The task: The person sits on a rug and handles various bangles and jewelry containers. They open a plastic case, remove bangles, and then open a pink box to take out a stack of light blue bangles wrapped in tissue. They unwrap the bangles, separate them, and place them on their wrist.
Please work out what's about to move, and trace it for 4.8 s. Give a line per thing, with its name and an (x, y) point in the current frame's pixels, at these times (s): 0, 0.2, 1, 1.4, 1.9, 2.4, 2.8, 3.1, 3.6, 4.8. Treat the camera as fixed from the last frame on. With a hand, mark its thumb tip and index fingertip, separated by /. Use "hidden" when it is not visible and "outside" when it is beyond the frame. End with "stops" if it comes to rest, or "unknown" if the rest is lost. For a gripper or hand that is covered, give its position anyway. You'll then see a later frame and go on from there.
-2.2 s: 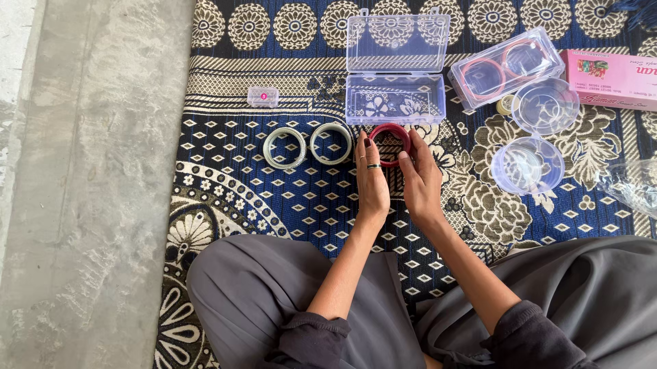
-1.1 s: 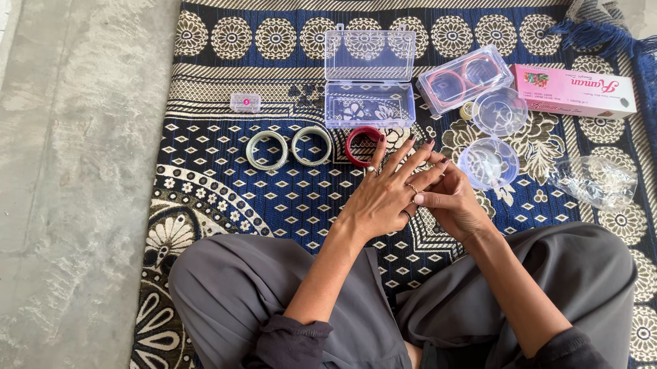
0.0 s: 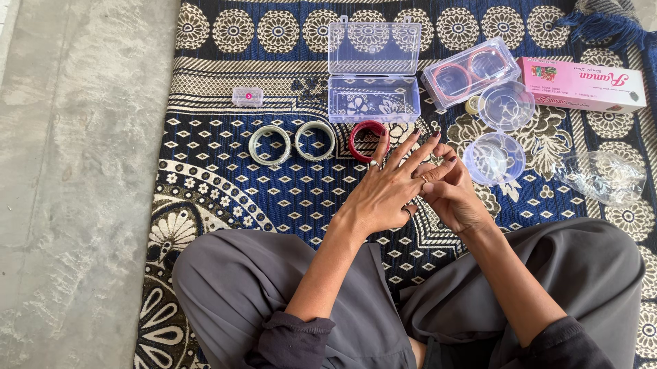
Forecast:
thin gold ring: (423, 180) (425, 180) (427, 179) (427, 179) (422, 176) (408, 174) (411, 175) (410, 179) (407, 179) (430, 183)
black and gold band ring: (408, 211) (407, 211) (409, 218) (402, 219) (394, 218) (390, 214) (382, 217) (378, 220) (369, 215) (396, 213)
left hand: (406, 202)/(455, 163) (405, 205)/(456, 164) (417, 225)/(438, 179) (409, 223)/(440, 173) (405, 228)/(434, 175) (407, 225)/(421, 167) (400, 234)/(422, 170) (395, 238)/(423, 180) (392, 234)/(416, 182) (404, 211)/(435, 184)
right hand: (428, 186)/(437, 151) (431, 183)/(437, 151) (431, 190)/(428, 175) (429, 186)/(424, 173) (421, 187)/(417, 171) (412, 185)/(406, 167) (414, 186)/(409, 171) (412, 187)/(409, 173) (409, 188)/(406, 174) (429, 192)/(430, 177)

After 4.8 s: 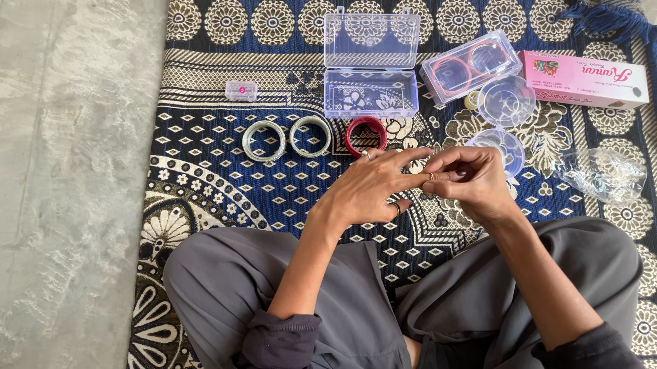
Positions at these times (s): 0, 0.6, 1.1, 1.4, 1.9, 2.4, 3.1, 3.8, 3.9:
thin gold ring: (431, 177) (424, 179) (420, 180) (423, 187) (460, 171) (389, 171) (319, 94) (312, 90) (312, 90)
black and gold band ring: (396, 208) (396, 215) (392, 217) (387, 223) (348, 191) (292, 134) (260, 79) (279, 80) (280, 81)
left hand: (404, 206)/(436, 179) (412, 225)/(438, 180) (405, 227)/(431, 185) (406, 236)/(435, 191) (375, 196)/(398, 157) (311, 117)/(305, 91) (270, 62)/(266, 47) (284, 64)/(277, 55) (287, 63)/(277, 53)
right hand: (430, 187)/(431, 171) (420, 184)/(424, 171) (424, 189)/(422, 172) (424, 196)/(425, 181) (473, 172)/(474, 163) (395, 181)/(394, 166) (317, 99)/(322, 83) (315, 89)/(320, 80) (324, 75)/(324, 71)

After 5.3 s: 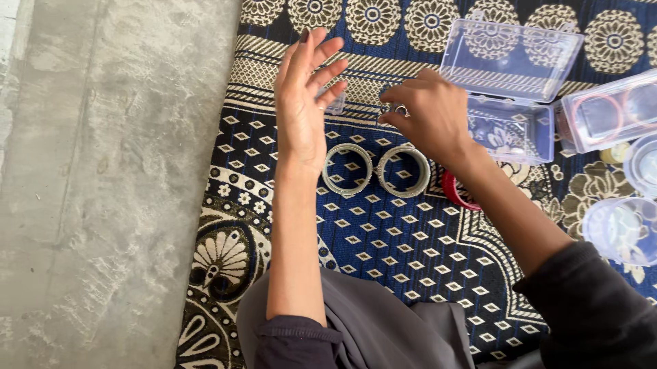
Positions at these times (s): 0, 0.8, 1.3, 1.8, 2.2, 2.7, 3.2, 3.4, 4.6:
round clear container with hinged lid: (623, 231) (623, 231) (623, 231) (623, 231) (623, 231) (623, 231) (623, 231) (623, 231) (463, 167)
left hand: (306, 46)/(326, 34) (321, 55)/(405, 35) (298, 44)/(354, 18) (296, 36)/(337, 14) (303, 38)/(337, 17) (356, 73)/(374, 53) (433, 158)/(439, 131) (493, 199)/(498, 179) (439, 178)/(437, 142)
right hand: (382, 118)/(386, 102) (377, 121)/(370, 95) (403, 93)/(404, 82) (372, 113)/(367, 99) (381, 102)/(375, 80) (487, 125)/(486, 108) (641, 201)/(648, 184) outside (507, 178)/(514, 142)

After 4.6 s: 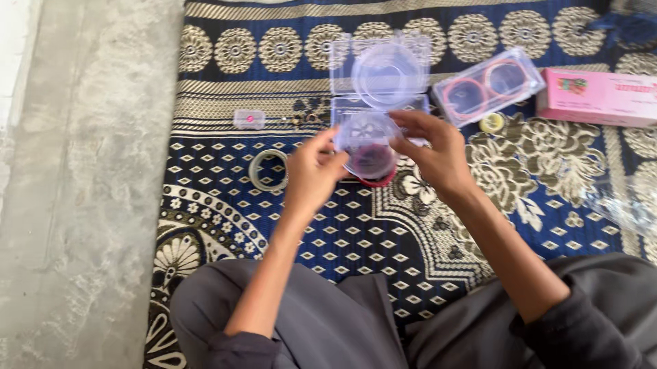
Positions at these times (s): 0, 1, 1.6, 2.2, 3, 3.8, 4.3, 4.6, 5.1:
round clear container with hinged lid: (368, 145) (289, 59) (285, 74) stops
small round yellowish jar: (492, 123) (492, 123) (492, 123) (466, 142) (435, 165) (427, 159) (422, 155) stops
clear rectangular case with orange bangles: (488, 87) (488, 87) (488, 87) (488, 87) (488, 87) (495, 85) (488, 117) (494, 145) (496, 146)
left hand: (346, 155)/(340, 128) (276, 72)/(264, 53) (388, 129)/(390, 95) (465, 127)/(476, 111) (419, 171)/(420, 155) (485, 124)/(477, 62) (501, 145)/(462, 121) (531, 193)/(500, 148) (507, 182)/(499, 152)
right hand: (392, 143)/(392, 114) (318, 55)/(309, 29) (487, 110)/(483, 97) (497, 142)/(500, 114) (450, 185)/(444, 156) (493, 152)/(497, 137) (510, 142)/(504, 133) (518, 148)/(512, 128) (529, 152)/(529, 124)

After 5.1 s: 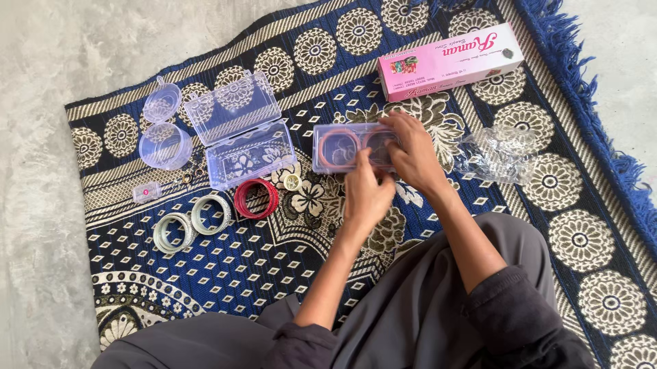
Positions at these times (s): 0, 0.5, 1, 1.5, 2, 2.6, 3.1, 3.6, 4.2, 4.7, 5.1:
clear rectangular case with orange bangles: (359, 148) (357, 147) (363, 145) (362, 145) (360, 146) (362, 152) (354, 162) (352, 167) (346, 167) stops
pink cardboard box lid: (451, 60) (451, 60) (451, 60) (451, 60) (451, 60) (451, 60) (451, 60) (451, 60) (438, 76) (464, 122) (476, 101)
crumpled clear plastic wrapper: (495, 155) (495, 155) (495, 155) (495, 155) (495, 155) (495, 155) (495, 155) (495, 155) (570, 183) (572, 180) (561, 157)
left hand: (386, 175)/(372, 148) (345, 176)/(339, 127) (346, 167)/(348, 139) (349, 165)/(347, 136) (349, 166)/(349, 135) (337, 176)/(342, 158) (295, 114)/(294, 96) (331, 105)/(327, 78) (402, 124)/(392, 68) (424, 169)/(419, 113) (433, 154)/(425, 99)
right hand: (391, 142)/(381, 117) (382, 175)/(367, 129) (396, 169)/(374, 128) (394, 172)/(371, 132) (391, 170)/(368, 136) (396, 160)/(382, 122) (399, 147)/(399, 125) (395, 147)/(390, 131) (500, 119)/(556, 104) (516, 127)/(535, 109) (502, 134)/(508, 128)

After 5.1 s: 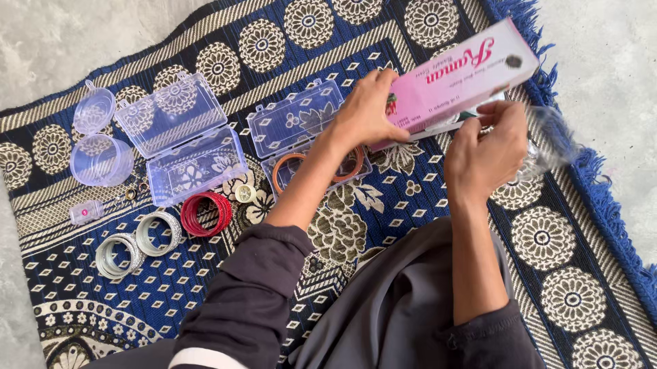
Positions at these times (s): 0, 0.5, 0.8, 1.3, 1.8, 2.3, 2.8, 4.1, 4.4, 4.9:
pink cardboard box lid: (452, 82) (429, 48) (416, 41) (405, 41) stops
cardboard box base with light blue bangles and tissue: (443, 126) (430, 113) (423, 112) (418, 108) (429, 108) (433, 108) (431, 108) (428, 107) (427, 108) (431, 117)
left hand: (408, 142)/(396, 81) (402, 107)/(390, 66) (386, 78)/(383, 54) (377, 89)/(366, 35) (374, 135)/(380, 130) (368, 136)/(373, 129) (371, 119)/(374, 109) (378, 163)/(374, 140) (371, 155)/(370, 150) (443, 140)/(458, 129)
right hand: (481, 120)/(487, 112) (460, 123)/(462, 111) (450, 121)/(452, 107) (455, 112)/(458, 101) (439, 118)/(439, 111) (416, 127)/(422, 118) (413, 130)/(415, 122) (419, 128)/(424, 117) (419, 129)/(422, 118) (530, 117)/(539, 110)

